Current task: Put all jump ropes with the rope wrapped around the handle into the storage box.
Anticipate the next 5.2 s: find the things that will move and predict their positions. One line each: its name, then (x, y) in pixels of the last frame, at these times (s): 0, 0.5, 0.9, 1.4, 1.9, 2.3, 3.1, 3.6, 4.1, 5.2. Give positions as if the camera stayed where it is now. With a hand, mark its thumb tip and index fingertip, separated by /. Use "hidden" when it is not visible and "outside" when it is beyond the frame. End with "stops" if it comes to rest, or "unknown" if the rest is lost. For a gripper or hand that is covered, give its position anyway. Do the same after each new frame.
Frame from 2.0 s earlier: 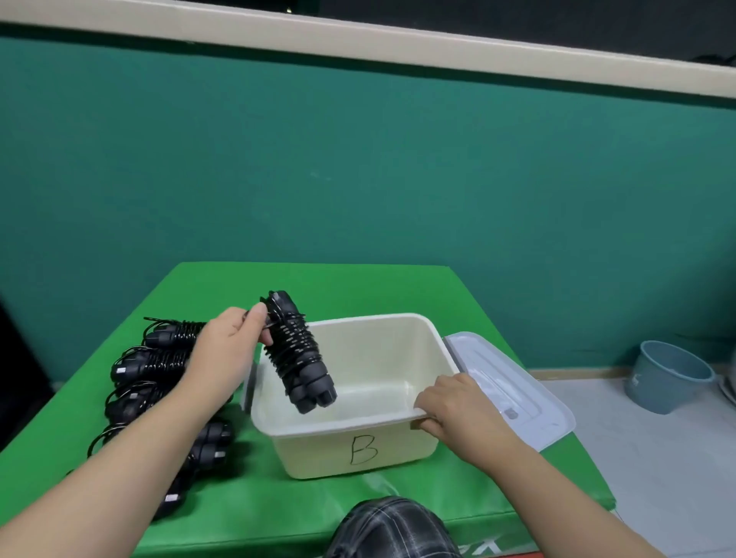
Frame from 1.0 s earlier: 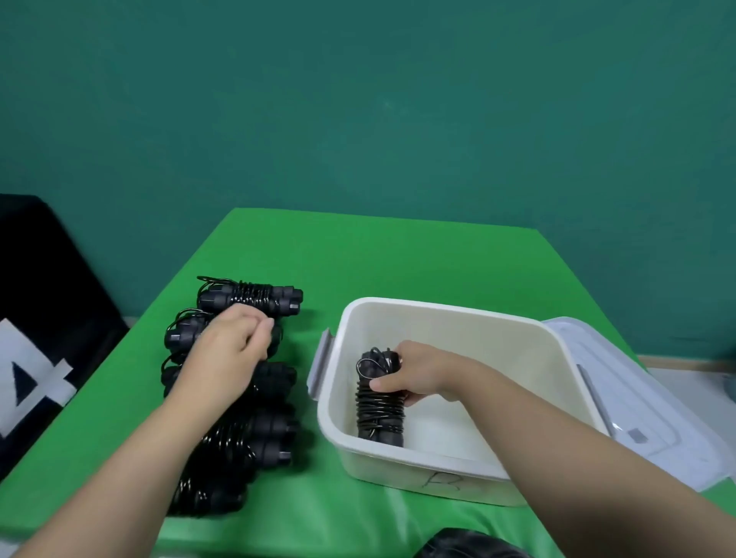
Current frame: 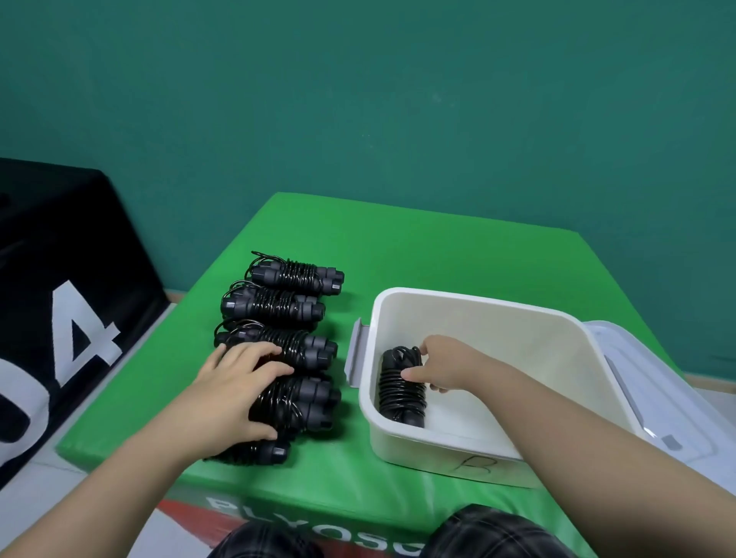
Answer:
black wrapped jump rope: (282, 402) (294, 360) (344, 330) (477, 359) (472, 387) (460, 398) (451, 399) (457, 411) stops
black wrapped jump rope: (273, 305) (273, 305) (273, 305) (273, 305) (273, 305) (273, 305) (273, 305) (273, 305) (275, 299) (560, 306)
black wrapped jump rope: (278, 346) (278, 346) (278, 346) (278, 346) (278, 346) (278, 346) (278, 346) (278, 346) (290, 335) (538, 376)
left hand: (288, 432)/(300, 362) (282, 400)/(292, 332) (340, 362)/(337, 279) (324, 364)/(307, 315) (302, 369)/(299, 319) (296, 381)/(298, 328) (303, 370)/(303, 314) (307, 379)/(302, 320) (309, 367)/(300, 315) (453, 378)/(508, 360)
right hand: (403, 371)/(424, 365) (362, 324)/(362, 330) (353, 321)/(357, 317) (492, 353)/(506, 366) (485, 377)/(502, 389) (457, 423)/(478, 427) (440, 392)/(462, 392) (434, 351)/(435, 335) (433, 351)/(427, 342) (560, 326)/(534, 279)

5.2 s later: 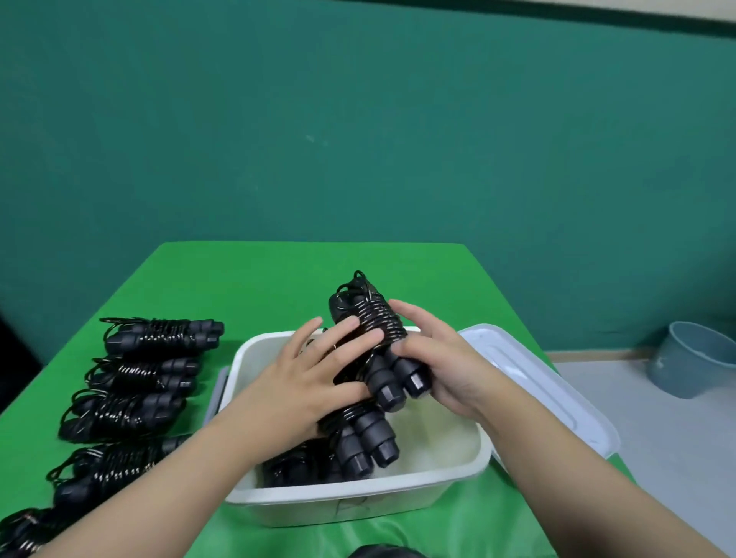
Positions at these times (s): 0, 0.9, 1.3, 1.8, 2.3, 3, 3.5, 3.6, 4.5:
black wrapped jump rope: (377, 334) (423, 387) (420, 390) (421, 407) (414, 422) (410, 425) stops
black wrapped jump rope: (348, 412) (379, 381) (382, 391) (385, 414) (382, 428) (380, 435) stops
left hand: (319, 418)/(361, 390) (389, 389)/(392, 364) (408, 404)/(373, 358) (410, 418)/(367, 385) (402, 446)/(372, 390) (401, 469)/(386, 383) (401, 468)/(396, 377) (401, 468)/(397, 378) (387, 473)/(389, 385)
right hand: (392, 350)/(379, 305) (410, 403)/(395, 325) (402, 400)/(399, 344) (407, 424)/(407, 375) (388, 440)/(409, 383) (415, 474)/(392, 404) (397, 454)/(391, 409) (402, 446)/(397, 403) (410, 484)/(399, 382)

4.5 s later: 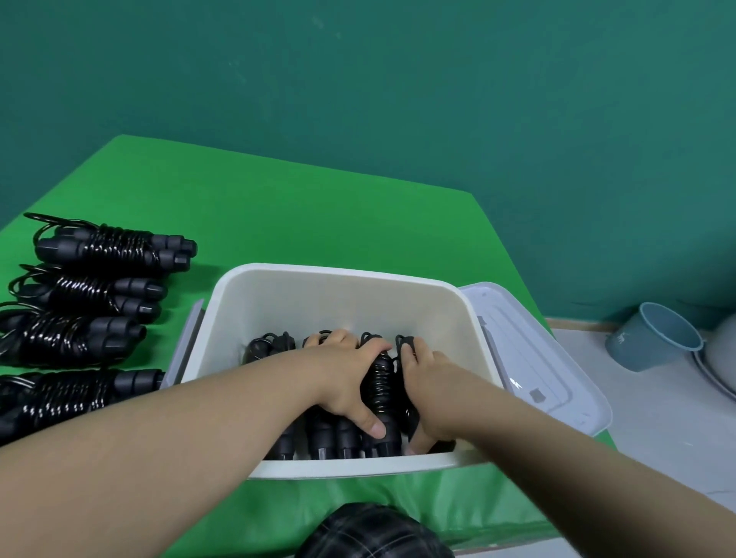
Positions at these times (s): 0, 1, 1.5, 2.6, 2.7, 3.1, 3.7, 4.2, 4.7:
black wrapped jump rope: outside outside outside outside outside (82, 318) (303, 366) (306, 375) (302, 384)
black wrapped jump rope: (69, 398) (69, 398) (69, 398) (10, 378) outside (237, 247) (394, 320) (370, 338) (353, 362)
left hand: (383, 432)/(392, 337) (356, 364)/(365, 314) (77, 386)/(77, 351) outside outside (81, 261)/(72, 220) (267, 315)/(301, 290) (281, 326)/(316, 295) (314, 307)/(299, 314)
right hand: (407, 445)/(404, 335) (353, 375)/(354, 341) (173, 320)/(160, 297) (14, 443)/(80, 376) outside/(63, 341) (244, 266)/(291, 275) (405, 336)/(437, 343) (374, 352)/(404, 347) (333, 354)/(362, 349)

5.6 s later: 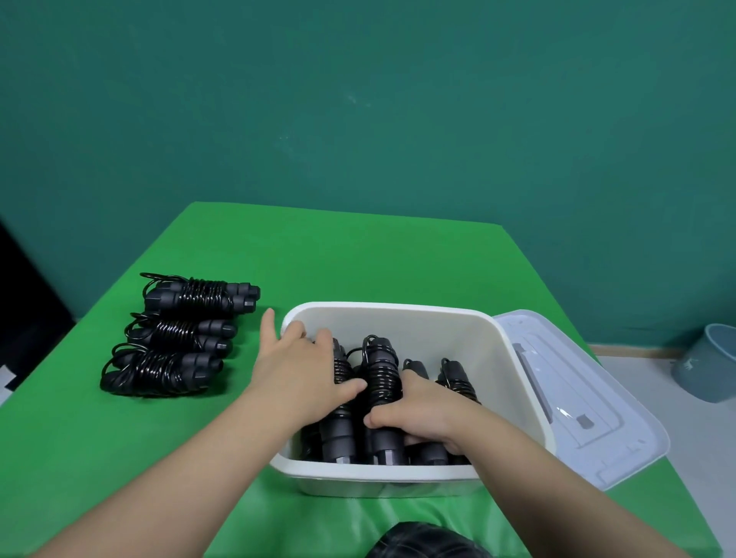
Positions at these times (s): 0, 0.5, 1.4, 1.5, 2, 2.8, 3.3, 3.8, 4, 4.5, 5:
black wrapped jump rope: (335, 403) (312, 401) (306, 391) stops
black wrapped jump rope: (383, 398) (356, 397) (353, 405) stops
black wrapped jump rope: (201, 297) (201, 297) (201, 297) (202, 296) (311, 274) (419, 390) (400, 393) (396, 395) stops
black wrapped jump rope: (161, 372) (161, 372) (161, 372) (161, 372) (161, 372) (161, 372) (161, 372) (161, 372) (161, 372) (161, 372) (132, 381)
left hand: (366, 371)/(325, 341) (336, 357)/(323, 326) (206, 320)/(227, 262) (204, 317)/(223, 263) (307, 297)/(336, 258) (408, 385)/(416, 328) (348, 357)/(354, 316) (330, 341)/(344, 316) (251, 320)/(268, 300) (236, 376)/(232, 307) (237, 366)/(226, 364)
right hand: (364, 422)/(375, 406) (342, 434)/(361, 412) (358, 343)/(369, 370) (363, 346)/(372, 371) (387, 306)/(367, 325) (424, 344)/(405, 361) (381, 373)/(398, 394) (381, 364)/(404, 369) stops

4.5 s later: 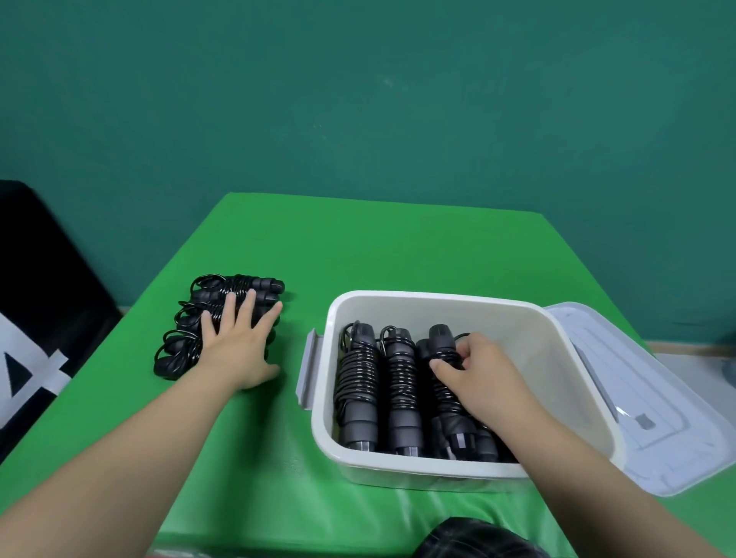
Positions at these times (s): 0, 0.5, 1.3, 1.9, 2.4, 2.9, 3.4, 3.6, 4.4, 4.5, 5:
black wrapped jump rope: (228, 318) (237, 332) (250, 362) (486, 308) (568, 336) (537, 389) (512, 385) (505, 382) (559, 438) stops
black wrapped jump rope: (201, 352) (185, 366) (189, 378) (401, 301) (456, 333) (443, 329) (433, 324) (434, 324) (545, 354) (538, 358) (570, 352)
left hand: (280, 365)/(275, 296) (282, 354)/(272, 352) (264, 405)/(224, 391) (472, 375)/(431, 302) (511, 409)/(470, 335) (444, 369)/(450, 337) (440, 365)/(440, 331) (442, 366)/(442, 333) (548, 382)/(515, 289) (499, 340)/(497, 281) (525, 384)/(517, 330)
right hand: (431, 356)/(451, 356) (430, 357)/(452, 357) (439, 360)/(458, 364) (500, 310)/(471, 321) (511, 317)/(511, 319) (506, 359)/(533, 367) (479, 352)/(498, 379) (475, 345)/(494, 351) (506, 331)/(492, 331) (502, 336)/(492, 338) (538, 329)/(543, 355)

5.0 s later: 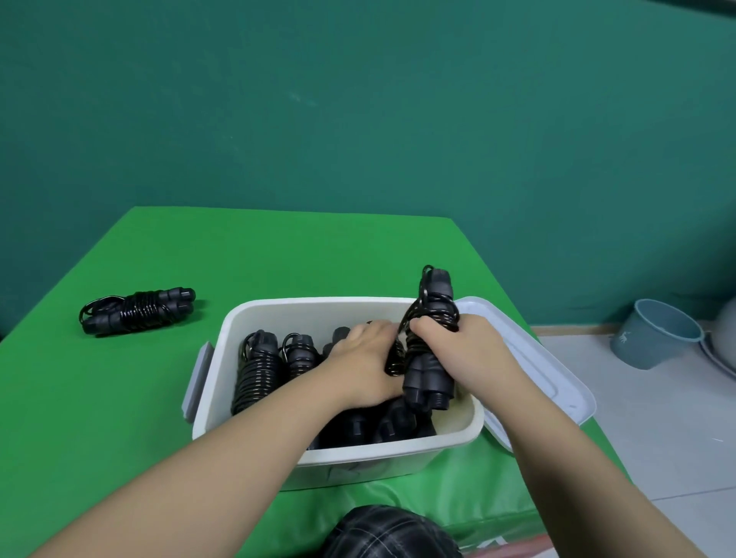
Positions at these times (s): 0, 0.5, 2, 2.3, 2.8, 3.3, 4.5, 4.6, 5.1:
black wrapped jump rope: (393, 403) (390, 386) (387, 383) (381, 384) stops
black wrapped jump rope: (431, 339) (451, 354) (421, 378) (425, 369) stops
black wrapped jump rope: (139, 312) (139, 312) (139, 312) (139, 312) (139, 312) (138, 310) (313, 413) (315, 413) (320, 423)
left hand: (412, 373)/(408, 325) (416, 394)/(409, 344) (408, 386)/(397, 323) (379, 370)/(378, 322) (218, 298)/(229, 288) (158, 322)/(169, 285) (350, 412)/(361, 354) (351, 413)/(363, 358) (347, 409)/(362, 380)
right hand: (412, 322)/(419, 345) (436, 335)/(463, 355) (392, 349)/(408, 313) (367, 352)/(397, 318) (307, 326)/(334, 286) (301, 342)/(336, 291) (492, 389)/(485, 371) (492, 399)/(485, 380) (495, 425)/(489, 427)

